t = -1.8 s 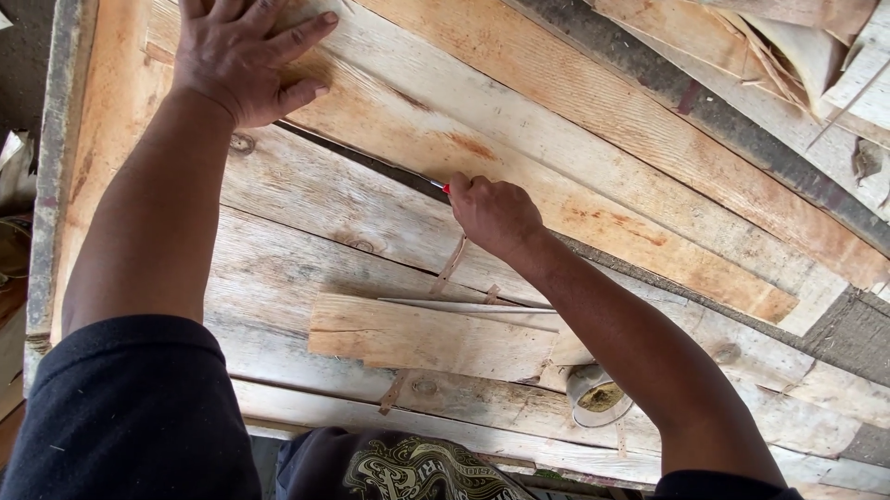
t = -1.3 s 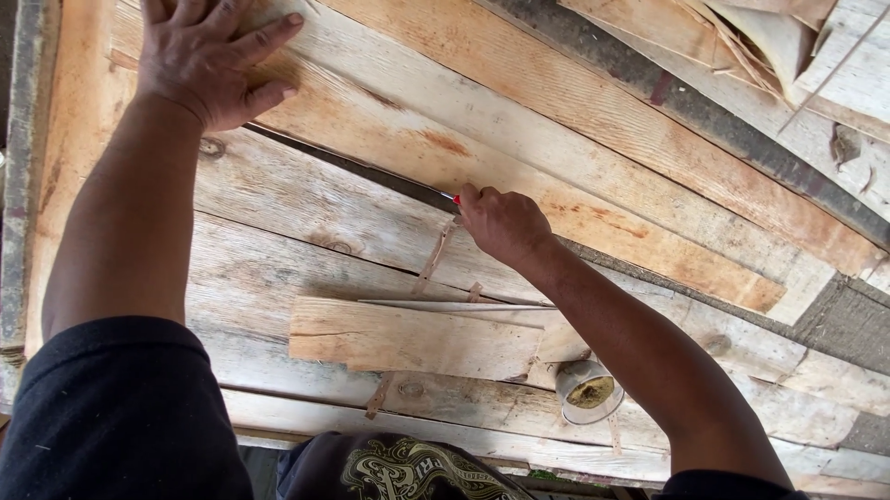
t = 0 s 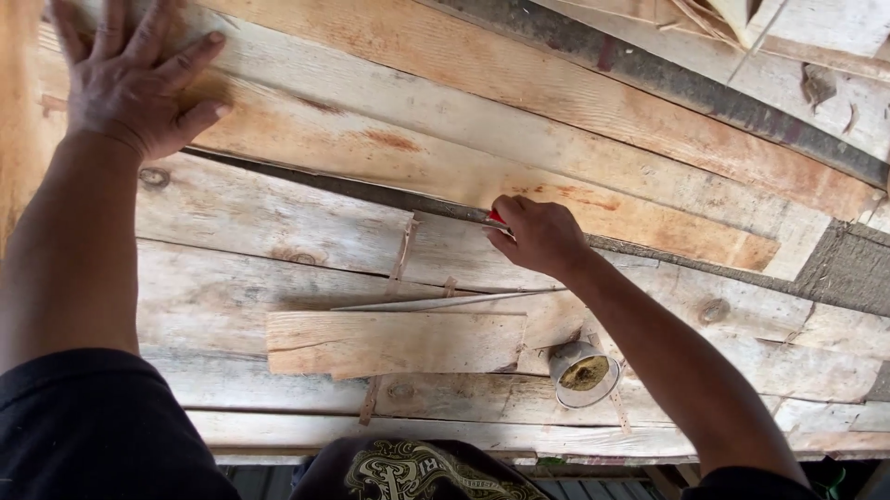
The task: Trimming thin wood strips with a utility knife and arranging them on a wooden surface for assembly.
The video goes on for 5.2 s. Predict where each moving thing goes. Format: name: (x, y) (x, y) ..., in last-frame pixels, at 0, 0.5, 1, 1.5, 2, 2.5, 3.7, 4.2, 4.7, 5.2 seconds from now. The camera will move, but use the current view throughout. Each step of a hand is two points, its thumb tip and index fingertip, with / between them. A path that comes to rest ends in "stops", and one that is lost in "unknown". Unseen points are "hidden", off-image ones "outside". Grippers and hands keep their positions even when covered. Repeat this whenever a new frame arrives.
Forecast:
red utility knife: (495, 218) (389, 179) (434, 200) (409, 355) (413, 348) (394, 262) (401, 257) stops
thin wood sliver: (362, 181) (362, 181) (306, 172) (298, 289) (377, 315) (435, 304) stops
left hand: (227, 109)/(220, 34) (220, 97)/(214, 26) (210, 90)/(212, 25) (242, 132)/(247, 80) (300, 286)/(290, 231) (334, 238)/(324, 181) (336, 235)/(327, 181) (338, 236)/(329, 181) (340, 238)/(332, 182) (347, 247)/(333, 184)
right hand: (491, 234)/(504, 218) (394, 184)/(406, 177) (447, 208)/(450, 202) (410, 363)/(415, 360) (406, 356)/(410, 323) (398, 272)/(393, 220) (400, 266)/(393, 224) stops

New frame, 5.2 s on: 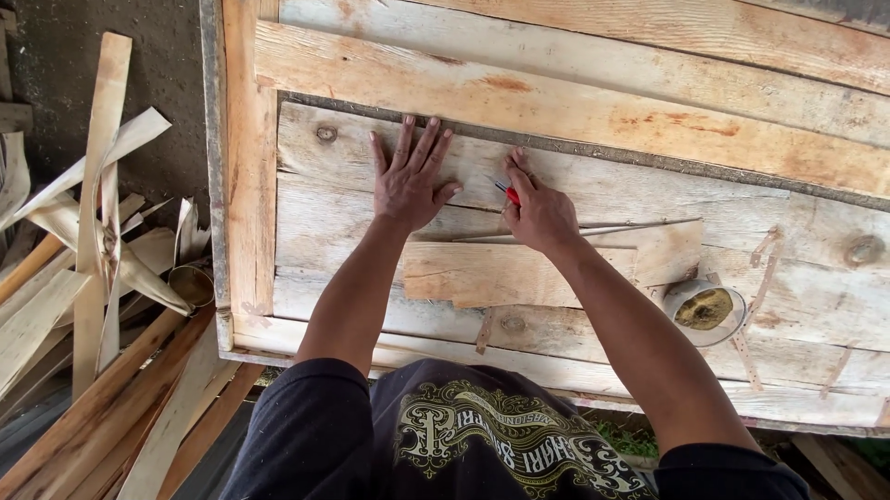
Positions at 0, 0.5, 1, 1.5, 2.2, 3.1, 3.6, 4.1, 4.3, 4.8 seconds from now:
red utility knife: (512, 196) (511, 194) (551, 166) (568, 120) (576, 183) (538, 377) (609, 335) (613, 337) (608, 340) (591, 361)
long orange-stained wood strip: (595, 115) (595, 115) (595, 115) (599, 114) (577, 163) (575, 337) (559, 321) stops
short wide wood strip: (519, 275) (519, 275) (519, 275) (519, 275) (519, 275) (519, 275) (511, 274) (494, 274) (486, 270) (481, 292)
left hand: (462, 186)/(452, 130) (460, 183)/(452, 129) (458, 184)/(451, 127) (457, 185)/(451, 128) (449, 198)/(442, 154) (450, 364)/(445, 343) (426, 313)/(402, 286) (385, 280)/(375, 260) (375, 266)/(367, 251) (379, 283)/(371, 259)
right hand: (513, 205)/(504, 164) (510, 202)/(507, 161) (547, 172)/(549, 128) (571, 147)/(575, 99) (581, 206)/(582, 164) (550, 393)/(542, 369) (581, 333)/(632, 310) (596, 325)/(615, 319) (590, 327)/(610, 322) (574, 349)/(590, 347)

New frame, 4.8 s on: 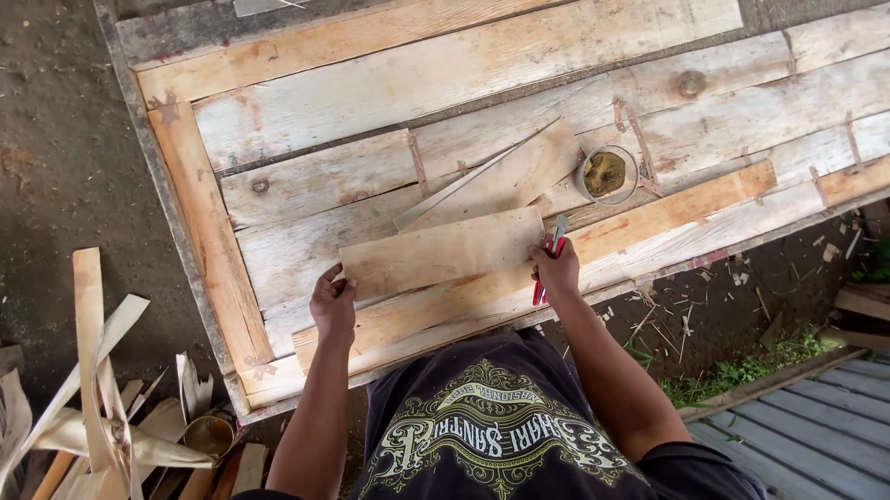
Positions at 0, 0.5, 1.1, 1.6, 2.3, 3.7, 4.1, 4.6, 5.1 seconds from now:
red utility knife: (551, 253) (550, 262) (549, 261) (549, 261) (557, 260) (733, 258) (779, 212) (816, 164) (846, 111)
short wide wood strip: (442, 253) (441, 259) (440, 251) (439, 253) (440, 253) (695, 204) (736, 168) (766, 141) (799, 86)
left hand: (355, 281)/(341, 267) (353, 285)/(346, 281) (355, 283)/(344, 276) (356, 284)/(347, 276) (350, 290)/(346, 283) (622, 242)/(618, 236) (668, 198)/(662, 193) (699, 165)/(682, 160) (740, 115)/(721, 110)
right hand: (532, 250)/(545, 244) (533, 256)/(544, 253) (531, 256)/(544, 248) (531, 254)/(539, 253) (536, 252)/(547, 244) (740, 234)/(735, 230) (782, 188)/(772, 186) (809, 143)/(809, 145) (838, 93)/(837, 96)

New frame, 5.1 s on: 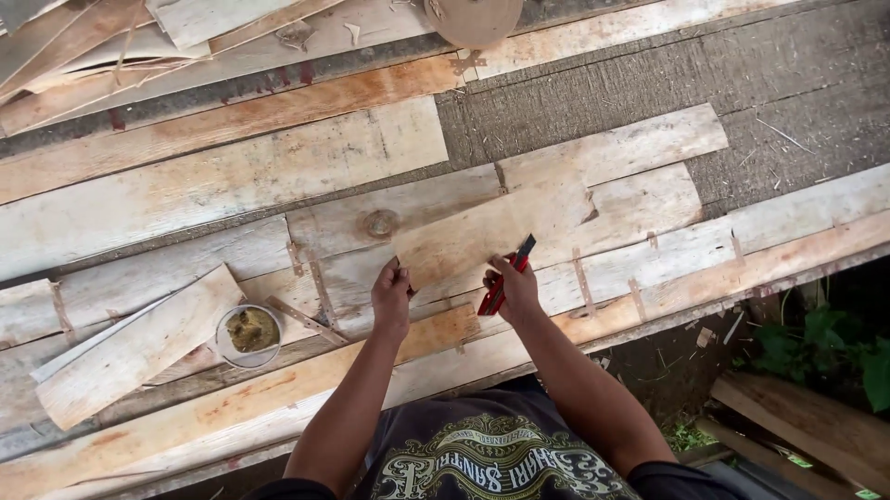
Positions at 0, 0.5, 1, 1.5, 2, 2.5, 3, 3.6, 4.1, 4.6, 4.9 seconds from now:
red utility knife: (506, 275) (547, 168) (539, 123) (541, 122) (564, 105) (606, 98) (609, 95) (610, 91) stops
short wide wood strip: (492, 232) (528, 139) (519, 108) stops
left hand: (403, 270)/(398, 259) (441, 164)/(432, 153) (443, 122)/(432, 111) (446, 121)/(434, 105) (478, 128)/(438, 89) (471, 129)/(437, 89) stops
right hand: (493, 257)/(503, 255) (532, 148)/(544, 149) (521, 105)/(529, 109) (523, 114)/(526, 118) (546, 100)/(555, 103) (587, 90)/(614, 77) (590, 88)/(614, 78) stops

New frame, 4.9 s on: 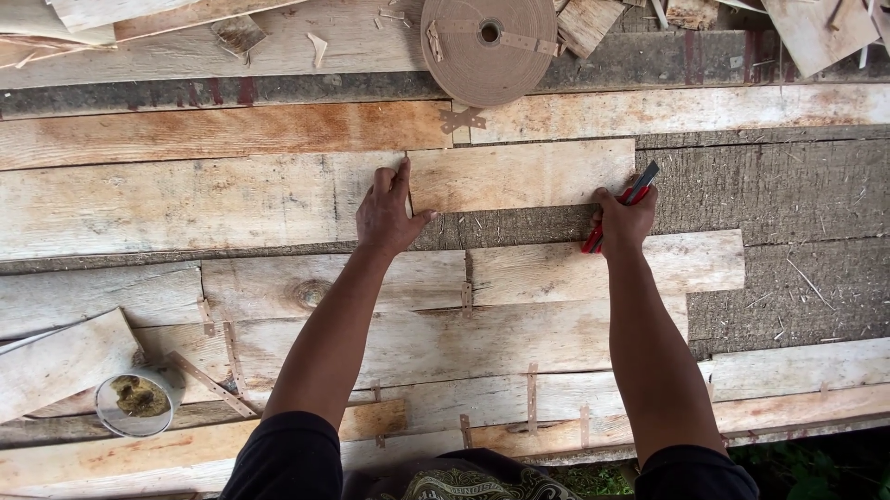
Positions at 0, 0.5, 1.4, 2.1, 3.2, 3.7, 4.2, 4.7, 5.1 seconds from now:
red utility knife: (624, 201) (650, 209) (536, 169) (504, 136) (448, 144) (448, 117) (453, 126) (461, 132) (472, 127)
short wide wood strip: (521, 175) (531, 180) (445, 213) stops
left hand: (436, 215)/(408, 159) (424, 194)/(406, 163) (326, 197)/(306, 175) (398, 199)/(362, 162) (361, 169)/(345, 140) (328, 153)/(323, 123) stops
right hand: (601, 190)/(628, 186) (626, 186)/(639, 188) (516, 177)/(531, 170) (484, 137)/(487, 136) (447, 151)/(452, 139) (375, 141)/(384, 134) (378, 146)/(385, 137) (388, 144)/(392, 135) (397, 143)/(403, 134)

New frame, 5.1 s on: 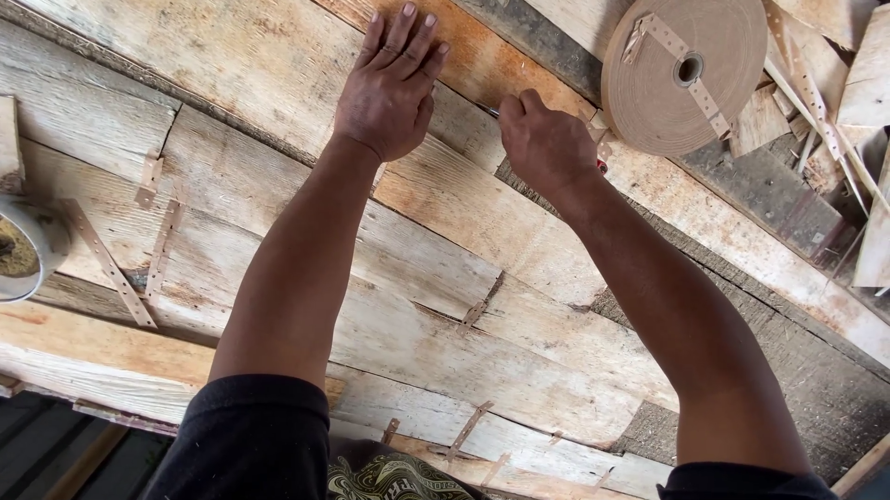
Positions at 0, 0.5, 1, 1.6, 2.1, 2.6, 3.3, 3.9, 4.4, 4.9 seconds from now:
red utility knife: (598, 164) (616, 165) (599, 160) (609, 172) (623, 183) (635, 190) (655, 202) (665, 217) (670, 223) (636, 197)
right hand: (503, 123)/(517, 117) (518, 121)/(533, 120) (507, 121)/(519, 115) (520, 129)/(529, 125) (530, 136)/(543, 134) (542, 147)/(557, 144) (561, 161)/(575, 150) (575, 171)/(585, 156) (579, 181)/(595, 164) (545, 148)/(560, 147)

